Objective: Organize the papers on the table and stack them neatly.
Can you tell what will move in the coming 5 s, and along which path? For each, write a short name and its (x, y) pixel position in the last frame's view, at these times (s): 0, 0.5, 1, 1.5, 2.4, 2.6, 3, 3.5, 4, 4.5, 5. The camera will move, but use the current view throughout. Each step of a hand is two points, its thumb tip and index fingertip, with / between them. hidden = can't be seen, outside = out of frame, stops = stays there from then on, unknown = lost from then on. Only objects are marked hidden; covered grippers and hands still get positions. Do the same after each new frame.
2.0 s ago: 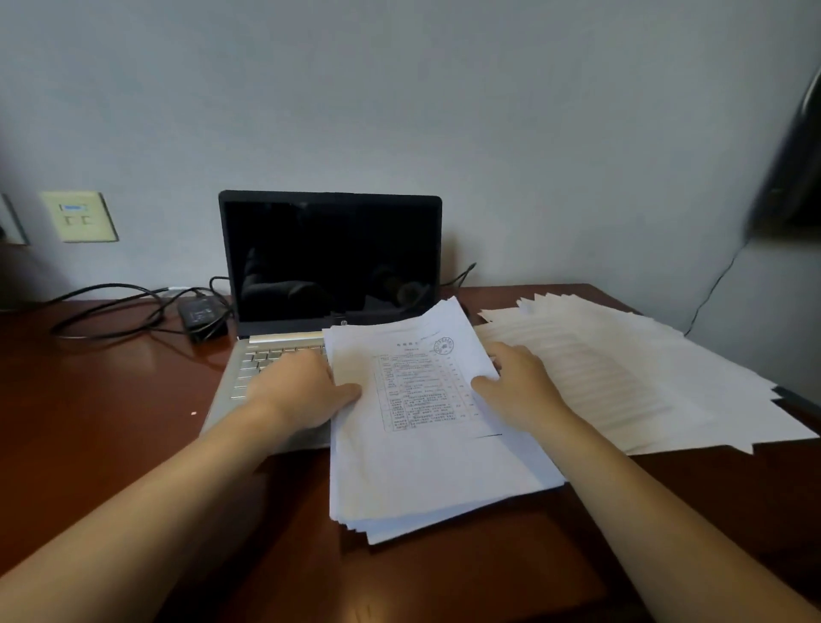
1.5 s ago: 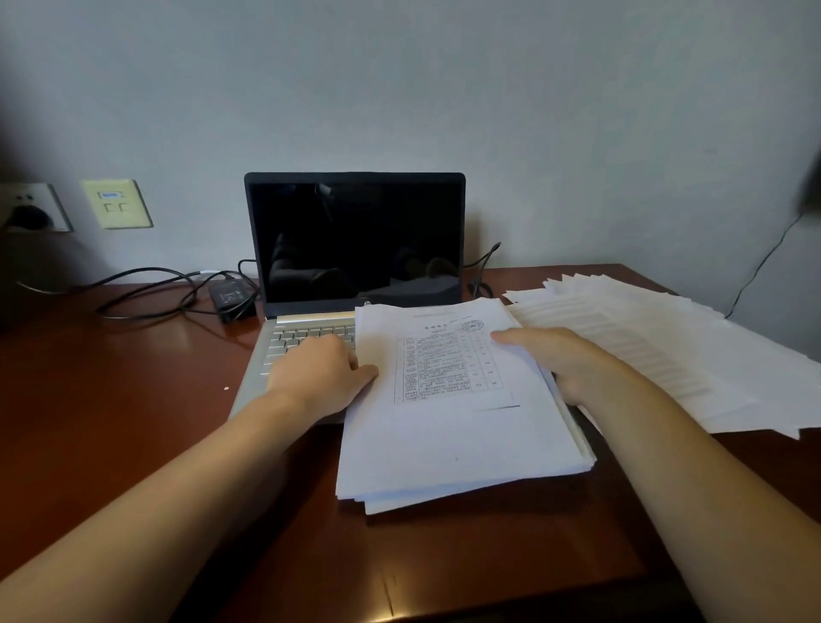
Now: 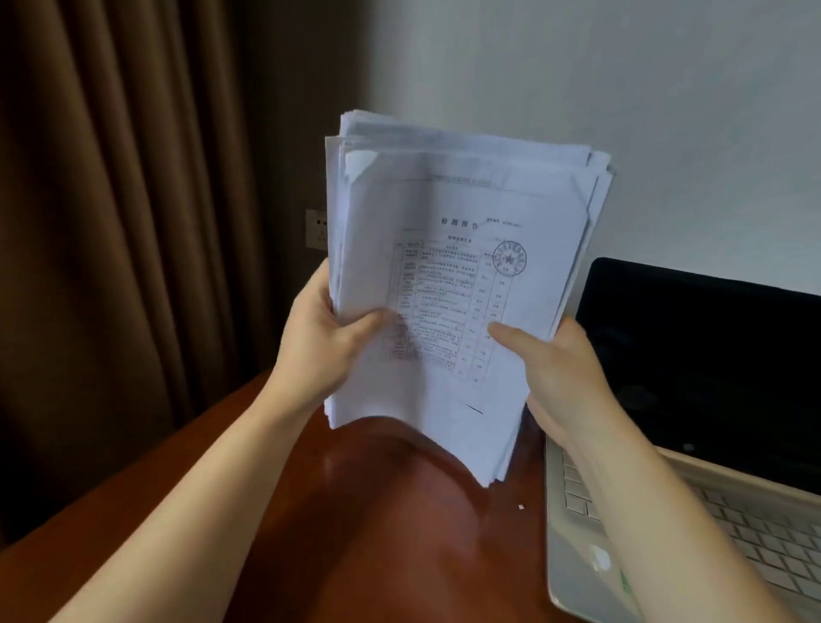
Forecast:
thick paper stack with stamped top page: (449, 295) (453, 310) (451, 301) (460, 306) (452, 312) (451, 317) (446, 308) (417, 336) (392, 318) (395, 324) (404, 330)
left hand: (391, 317)/(375, 272) (412, 317)/(403, 293) (385, 120)/(336, 199) (378, 140)/(346, 204) (421, 218)/(402, 169) (412, 217)/(401, 175) (430, 235)/(400, 82) (358, 305)/(350, 304) (317, 322)/(308, 315) (324, 335)/(320, 321) (342, 353)/(336, 335)
right hand: (489, 332)/(489, 299) (472, 335)/(475, 305) (567, 156)/(543, 214) (584, 173)/(598, 242) (570, 171)/(560, 205) (491, 294)/(509, 257) (474, 256)/(493, 283) (466, 315)/(498, 314) (460, 343)/(462, 315) (464, 343)/(462, 322) (456, 365)/(457, 341)

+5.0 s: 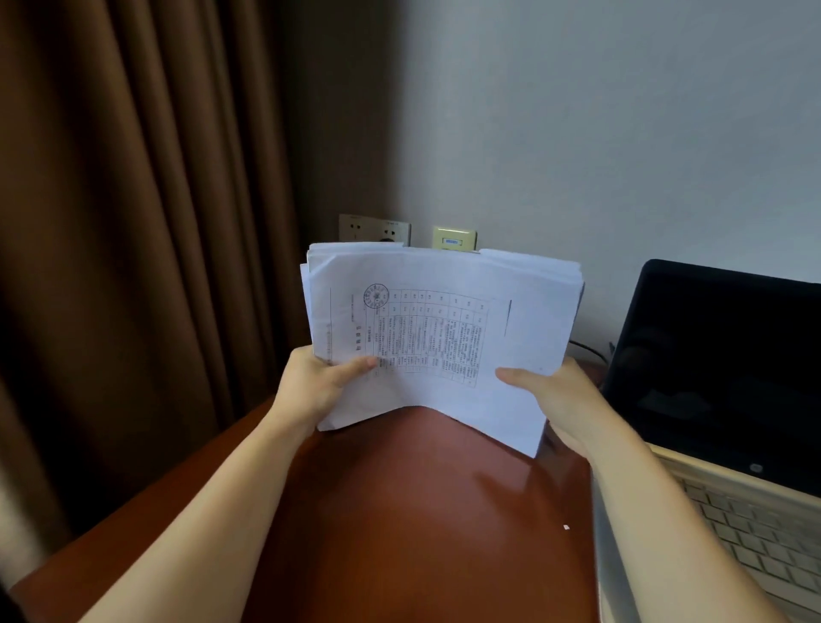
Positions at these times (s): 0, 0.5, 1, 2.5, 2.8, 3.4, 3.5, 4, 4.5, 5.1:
thick paper stack with stamped top page: (439, 337) (465, 289) (482, 277) (381, 363) (327, 416) (313, 436) (313, 436) (460, 527) stops
left hand: (376, 360)/(371, 342) (402, 252)/(347, 139) (424, 266)/(382, 275) (331, 331)/(330, 347) (287, 383)/(288, 386) (265, 395)/(277, 396) (263, 395)/(273, 395) (335, 369)/(339, 355) (592, 432)/(587, 435) outside
right hand: (493, 374)/(494, 348) (519, 295)/(559, 320) (547, 279)/(562, 277) (447, 351)/(437, 336) (415, 404)/(394, 398) (416, 440)/(418, 453) (417, 442)/(422, 458) (432, 398)/(440, 416) (665, 455)/(681, 497) outside

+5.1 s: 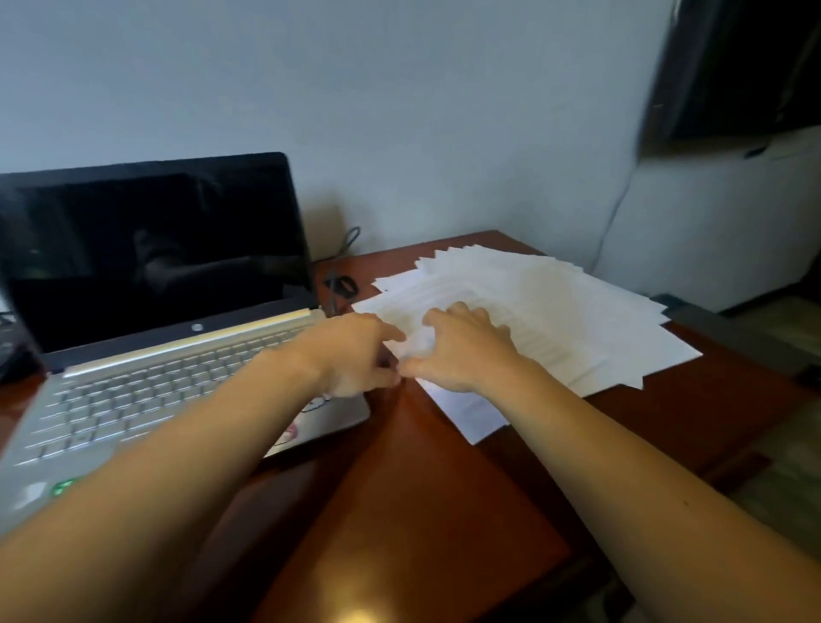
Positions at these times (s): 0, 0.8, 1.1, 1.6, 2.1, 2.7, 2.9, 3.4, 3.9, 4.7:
bundle of printed text sheets: (513, 340) (515, 329) (501, 331) (341, 383) (165, 411) (155, 364) (118, 369) (87, 376) (98, 349) (207, 344)
fanned pile of loose white sheets: (545, 315) (569, 310) (568, 314) (409, 401) (154, 490) (56, 527) stops
left hand: (400, 379)/(404, 346) (456, 322)/(449, 323) (446, 306)/(441, 318) (257, 361)/(264, 357) outside/(11, 409) (69, 493)/(95, 415) (79, 476)/(76, 409) outside/(8, 446) outside outside
right hand: (399, 364)/(425, 327) (482, 321)/(496, 325) (453, 340)/(480, 330) (246, 344)/(287, 389) (94, 455)/(120, 410) (117, 424)/(120, 393) (64, 461)/(82, 414) (71, 565)/outside (85, 458)/(85, 452) (181, 383)/(164, 352)

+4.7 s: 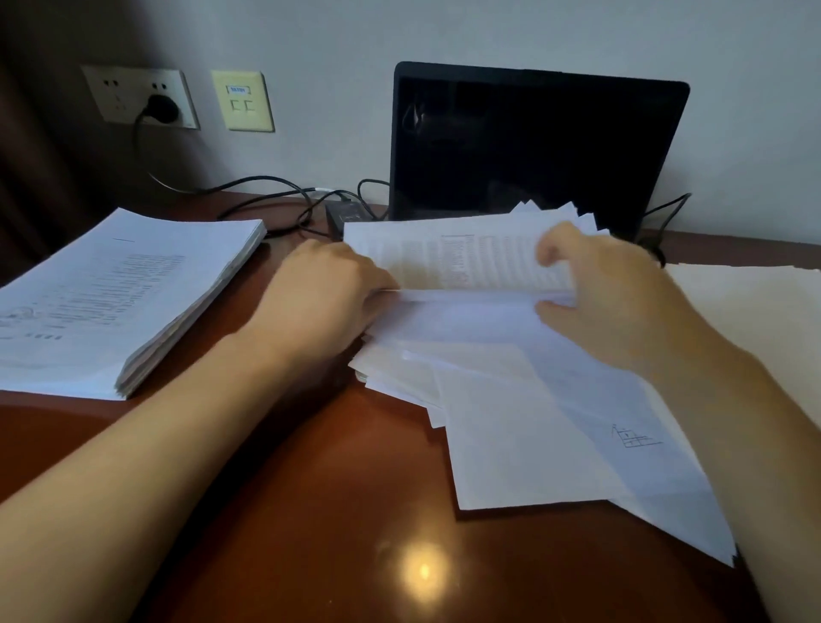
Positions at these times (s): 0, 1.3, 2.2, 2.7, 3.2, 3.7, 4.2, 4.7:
bundle of printed text sheets: (468, 270) (453, 283) (469, 282) (507, 274) (472, 290) (487, 261) (485, 267) (462, 291)
left hand: (385, 290)/(384, 301) (443, 354)/(424, 345) (410, 288)/(402, 276) (402, 344)/(413, 330) (408, 332)/(410, 329) (426, 328)/(408, 301) (426, 341)/(432, 338) (414, 297)/(400, 300)
right hand: (550, 300)/(547, 265) (499, 297)/(447, 258) (490, 305)/(505, 324) (525, 292)/(572, 312) (491, 310)/(513, 330) (518, 289)/(566, 312) (515, 292)/(557, 313) (468, 348)/(474, 326)

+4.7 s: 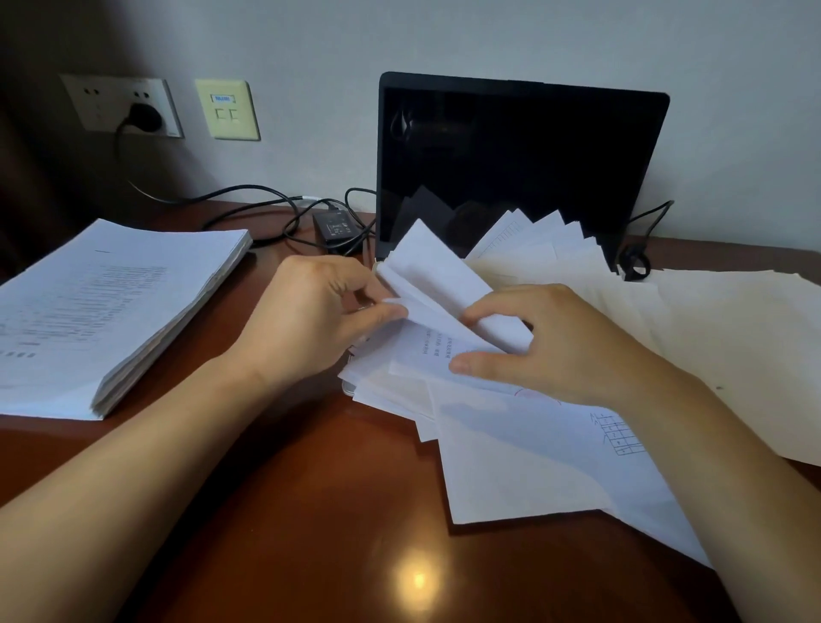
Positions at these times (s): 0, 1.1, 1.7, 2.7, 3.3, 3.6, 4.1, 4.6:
bundle of printed text sheets: (449, 302) (443, 281) (472, 231) (452, 223) (460, 190) (466, 189) (448, 190) (363, 237)
left hand: (401, 309)/(387, 312) (383, 274)/(373, 268) (371, 246)/(359, 194) (372, 250)/(345, 184) (379, 233)/(339, 147) (373, 221)/(338, 128) (356, 210)/(327, 154) (217, 185)/(238, 207)
right hand: (455, 360)/(461, 338) (477, 333)/(450, 263) (556, 223)/(562, 177) (512, 276)/(527, 230) (527, 251)/(587, 169) (533, 251)/(575, 192) (522, 246)/(563, 181) (439, 181)/(411, 169)

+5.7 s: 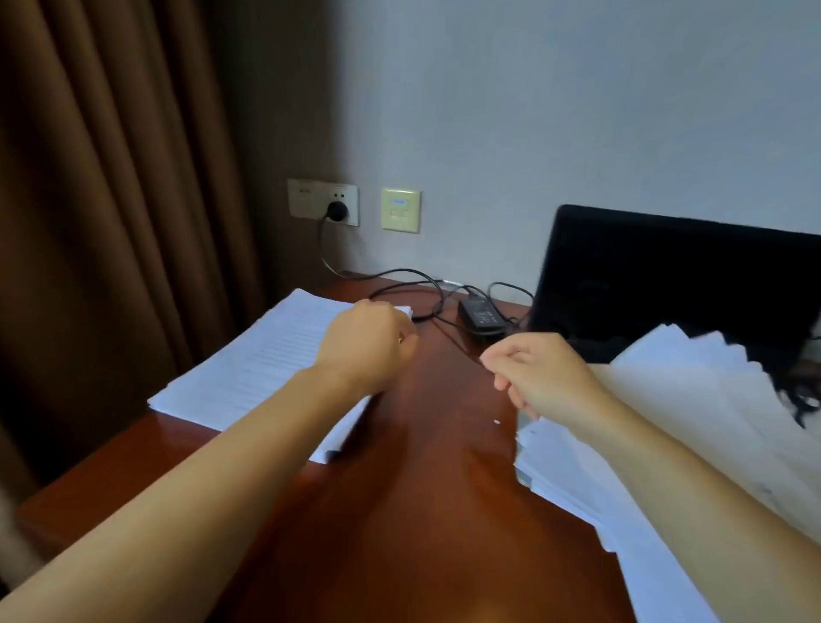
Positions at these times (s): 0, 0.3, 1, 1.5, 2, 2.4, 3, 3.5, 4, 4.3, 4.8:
fanned pile of loose white sheets: (667, 443) (667, 443) (679, 470) (671, 464) (662, 452) (661, 452) (656, 445) (658, 439) (648, 438) (649, 444) (640, 442)
left hand: (402, 335)/(403, 350) (563, 406)/(551, 406) (609, 456)/(608, 451) (613, 477)/(611, 417) (598, 423)/(588, 427) (634, 487)/(603, 458) (599, 426)/(583, 436) (604, 426)/(606, 419) (647, 532)/(634, 487) (632, 499)/(624, 490) (614, 434)/(605, 434)
right hand: (490, 358)/(482, 367) (621, 460)/(623, 422) (652, 496)/(625, 416) (663, 539)/(628, 430) (665, 461)/(649, 439) (725, 429)/(712, 413) (739, 471)/(693, 441) (718, 446)/(716, 462) (681, 456)/(677, 471) (680, 456)/(709, 486) (671, 470)/(676, 475)

